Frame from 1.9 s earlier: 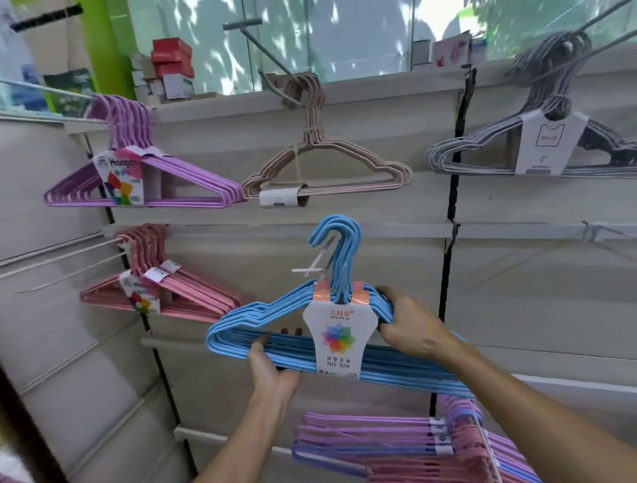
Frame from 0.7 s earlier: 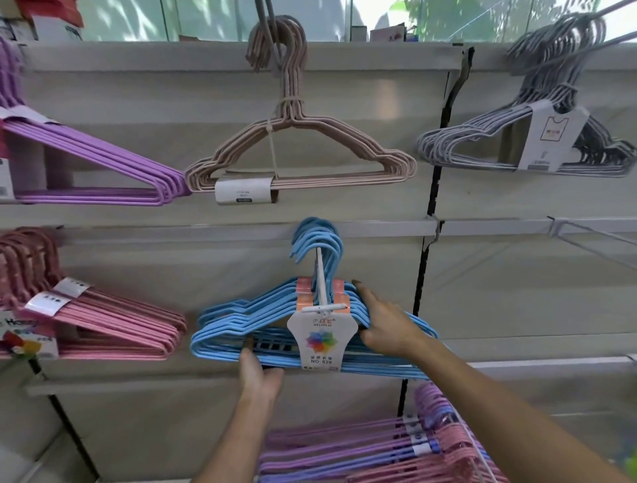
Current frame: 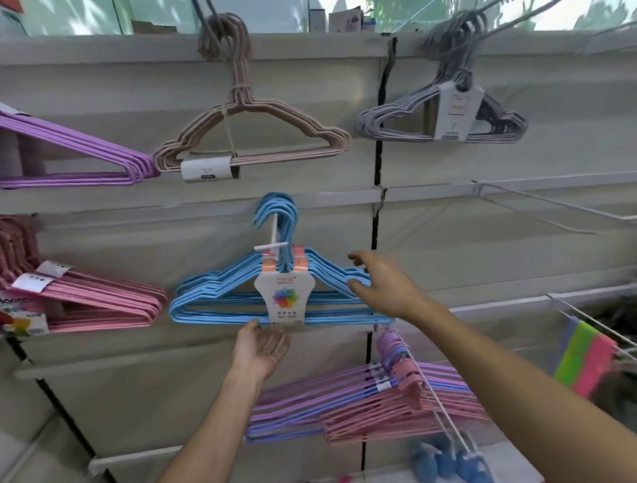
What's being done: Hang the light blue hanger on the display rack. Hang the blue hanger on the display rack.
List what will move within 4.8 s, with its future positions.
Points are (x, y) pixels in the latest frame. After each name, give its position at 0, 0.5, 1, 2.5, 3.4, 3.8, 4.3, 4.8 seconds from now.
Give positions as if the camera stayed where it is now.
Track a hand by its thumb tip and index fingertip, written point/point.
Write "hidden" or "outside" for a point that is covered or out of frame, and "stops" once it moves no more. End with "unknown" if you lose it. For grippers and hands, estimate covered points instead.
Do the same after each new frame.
left hand: (265, 319)/(272, 324) (450, 333)/(458, 342) outside outside outside outside outside outside
right hand: (349, 280)/(349, 252) (585, 288)/(568, 263) outside outside outside outside outside outside

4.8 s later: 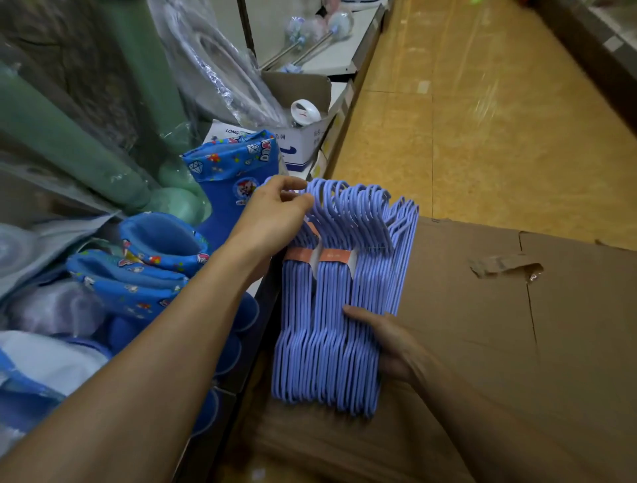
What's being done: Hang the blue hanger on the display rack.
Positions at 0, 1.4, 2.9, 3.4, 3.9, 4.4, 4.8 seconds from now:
thick periwinkle blue hanger bundle: (355, 289) (484, 328) (486, 293) (509, 279) (532, 261) hidden hidden
left hand: (307, 193)/(309, 182) (513, 227)/(482, 207) (419, 229)/(401, 231) (454, 198)/(451, 219) (448, 197)/(467, 214) unknown
right hand: (339, 313)/(341, 309) (475, 356)/(481, 321) (558, 350)/(570, 282) (602, 353)/(613, 280) (633, 322)/(629, 256) unknown

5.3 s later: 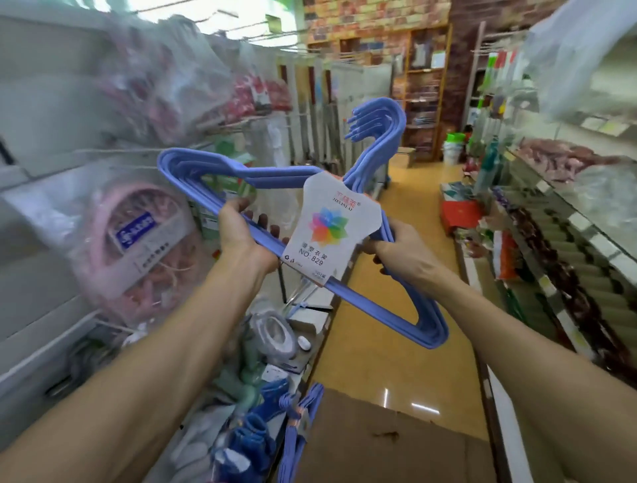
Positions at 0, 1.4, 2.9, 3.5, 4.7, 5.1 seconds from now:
thick periwinkle blue hanger bundle: (329, 222) outside outside outside outside outside

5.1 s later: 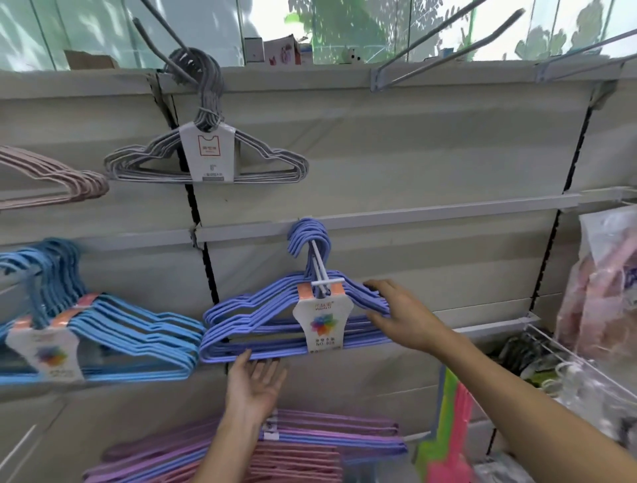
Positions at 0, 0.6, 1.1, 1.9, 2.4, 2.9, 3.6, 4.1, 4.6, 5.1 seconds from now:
thick periwinkle blue hanger bundle: (320, 317) (302, 305) stops
left hand: (256, 348)/(263, 349) (419, 394)/(431, 393) outside outside outside outside outside outside outside outside
right hand: (369, 310)/(367, 281) (599, 381)/(583, 349) outside outside outside outside outside outside outside outside

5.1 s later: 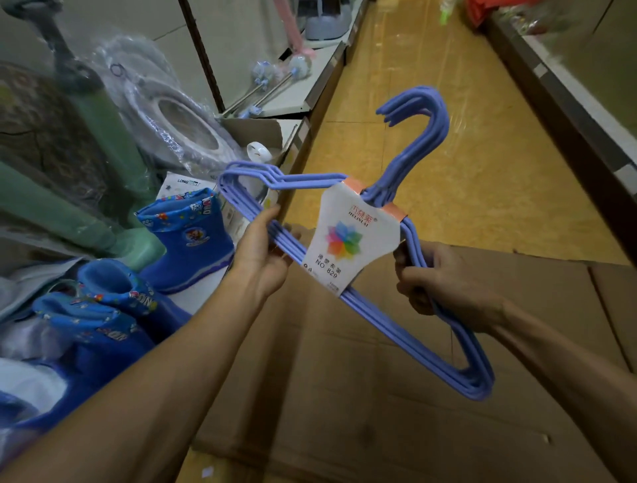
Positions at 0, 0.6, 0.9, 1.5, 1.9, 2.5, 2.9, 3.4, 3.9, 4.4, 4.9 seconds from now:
thin periwinkle blue hanger bundle: (346, 237) (368, 234) (381, 101) hidden hidden hidden hidden hidden hidden hidden hidden
left hand: (286, 209)/(285, 216) (232, 177)/(238, 198) outside unknown
right hand: (399, 284)/(402, 268) (416, 218)/(434, 244) outside unknown

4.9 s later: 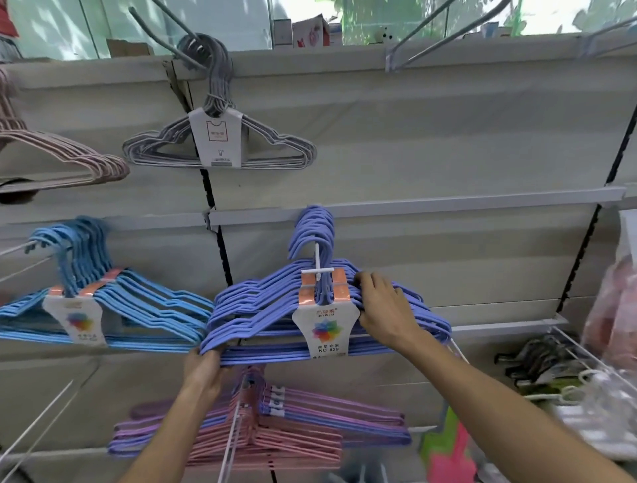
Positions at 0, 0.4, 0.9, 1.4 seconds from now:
left hand: (228, 343)/(227, 338) (225, 363)/(201, 340) (271, 326)/(279, 278) (265, 317)/(293, 274)
right hand: (360, 302)/(358, 283) (361, 310)/(363, 275) (350, 315)/(334, 266) (352, 305)/(336, 263)

